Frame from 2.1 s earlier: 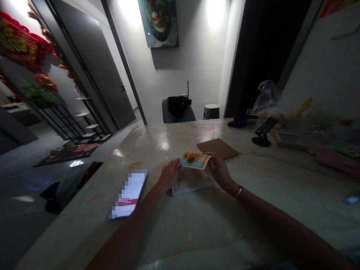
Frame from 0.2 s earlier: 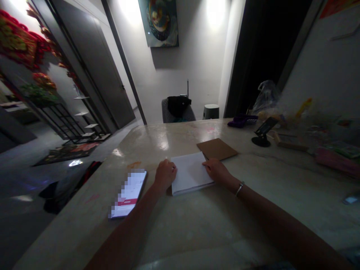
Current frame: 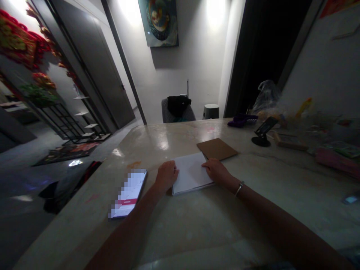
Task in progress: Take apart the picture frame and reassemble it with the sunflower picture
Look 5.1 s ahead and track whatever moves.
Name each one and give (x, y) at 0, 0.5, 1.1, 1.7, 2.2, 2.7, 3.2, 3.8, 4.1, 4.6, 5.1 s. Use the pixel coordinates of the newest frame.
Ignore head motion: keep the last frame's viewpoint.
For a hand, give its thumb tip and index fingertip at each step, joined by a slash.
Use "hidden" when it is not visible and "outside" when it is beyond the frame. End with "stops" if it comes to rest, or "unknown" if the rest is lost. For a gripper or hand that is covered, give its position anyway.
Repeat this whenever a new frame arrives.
brown backing board: (217, 149) (217, 149) (217, 149) (217, 149) (213, 150) (217, 148) (213, 140) (187, 159) (188, 160) (188, 159) (192, 164)
left hand: (176, 170)/(176, 169) (177, 171)/(177, 166) (176, 170)/(178, 166) (177, 169)/(176, 164) (177, 168)/(176, 163) (178, 168)/(177, 163) (179, 167)/(177, 162) (179, 167)/(181, 164) (172, 164)/(177, 164) (176, 161)/(176, 164) (174, 161)/(173, 158)
right hand: (207, 168)/(202, 167) (205, 170)/(202, 168) (205, 170)/(201, 168) (211, 159)/(209, 154) (223, 155)/(230, 149) (230, 149)/(233, 146) (216, 151)/(214, 154) (200, 169)/(196, 162) (199, 170)/(196, 166) (204, 163)/(203, 156) (205, 159)/(206, 151)

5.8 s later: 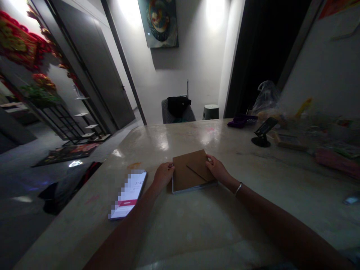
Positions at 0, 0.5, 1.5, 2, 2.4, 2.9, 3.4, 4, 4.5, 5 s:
white picture frame: (195, 188) (196, 188) (195, 196) stops
brown backing board: (192, 170) (193, 170) (192, 178) stops
left hand: (173, 168)/(177, 165) (174, 169)/(177, 164) (172, 175)/(176, 170) (177, 179)/(177, 170) (180, 192)/(177, 171) (180, 185)/(177, 171) (169, 161)/(177, 173) (175, 167)/(168, 150) (173, 174)/(175, 158) (172, 169)/(175, 167)
right hand: (206, 163)/(204, 155) (207, 163)/(205, 157) (206, 167)/(205, 166) (213, 177)/(205, 167) (214, 184)/(205, 168) (212, 174)/(205, 169) (210, 156)/(211, 168) (209, 166)/(208, 147) (209, 169)/(204, 153) (209, 163)/(207, 164)

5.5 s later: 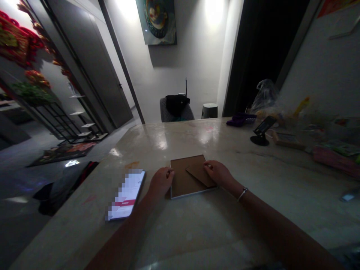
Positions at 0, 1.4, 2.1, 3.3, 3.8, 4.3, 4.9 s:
sunflower picture: hidden (192, 173) (190, 174) (191, 174) (197, 167) hidden hidden
white picture frame: (193, 193) (193, 190) (192, 191) (193, 191) (200, 180) (178, 208) (188, 209)
brown backing board: (191, 175) hidden hidden hidden hidden (181, 185) (186, 186)
left hand: (172, 172)/(174, 171) (187, 184)/(192, 174) (161, 161)/(167, 181) (174, 171)/(174, 168) (185, 174)/(187, 172) unknown
right hand: (206, 167)/(204, 164) (207, 164)/(203, 163) (207, 157)/(205, 173) (206, 165)/(205, 165) (211, 154)/(207, 151) (199, 168)/(194, 168) (193, 187)/(187, 173)

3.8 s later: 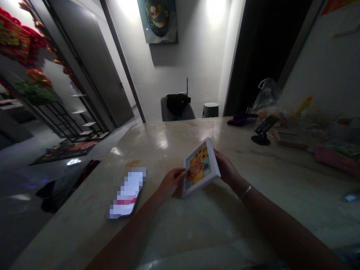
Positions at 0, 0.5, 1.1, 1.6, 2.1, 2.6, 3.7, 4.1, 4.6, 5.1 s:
white picture frame: (201, 178) (179, 207) (189, 208) (199, 196) (197, 185) (196, 184) (194, 189) stops
brown backing board: hidden (181, 183) (187, 184) (195, 175) (196, 167) (195, 167) (192, 170) stops
right hand: (212, 153)/(208, 150) (200, 166)/(195, 167) (194, 186)/(188, 171) (201, 173)/(198, 162) (202, 172)/(201, 162) (203, 171)/(201, 162) (201, 173)/(197, 169) stops

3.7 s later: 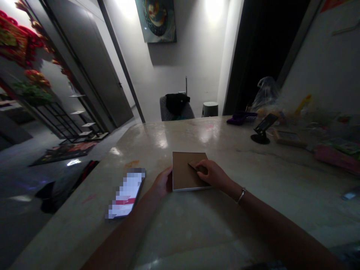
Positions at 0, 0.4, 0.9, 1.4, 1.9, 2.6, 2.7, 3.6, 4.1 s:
white picture frame: (192, 189) (192, 189) (192, 189) (191, 189) (192, 193) (191, 198) (191, 198) (190, 202) (190, 202)
brown backing board: (191, 170) (191, 170) (190, 170) (190, 171) (188, 174) (186, 178) (187, 178) (187, 181) (187, 181)
left hand: (177, 166)/(183, 165) (176, 165)/(183, 163) (177, 165)/(183, 162) (177, 165)/(183, 163) (173, 164)/(179, 163) (170, 163)/(173, 160) stops
right hand: (199, 173)/(196, 169) (199, 173)/(196, 169) (199, 173)/(196, 170) (199, 173)/(197, 169) (199, 176)/(196, 173) (196, 180)/(195, 175) (196, 180)/(195, 175) (197, 183)/(195, 179) (196, 183)/(197, 178)

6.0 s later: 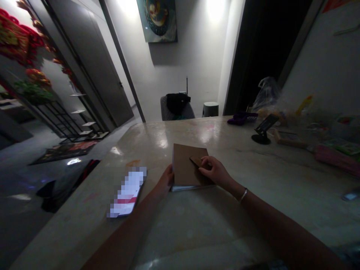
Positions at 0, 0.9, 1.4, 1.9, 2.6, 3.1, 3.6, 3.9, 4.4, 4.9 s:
sunflower picture: hidden (189, 167) (186, 166) (186, 166) (186, 166) (187, 165) (187, 164) (187, 163) (187, 163) (193, 156)
white picture frame: (191, 188) (190, 182) stops
brown backing board: (191, 165) (220, 148) (222, 152) stops
left hand: (184, 172)/(183, 164) (175, 167)/(170, 159) (171, 168)/(168, 160) (170, 170)/(170, 161) (169, 170)/(172, 162) (177, 174)/(177, 166) (185, 176)/(182, 168) (188, 178)/(183, 168) (182, 171)/(180, 163) (180, 168)/(182, 165)
right hand: (201, 169)/(203, 167) (219, 152)/(218, 151) (223, 158)/(223, 156) unknown

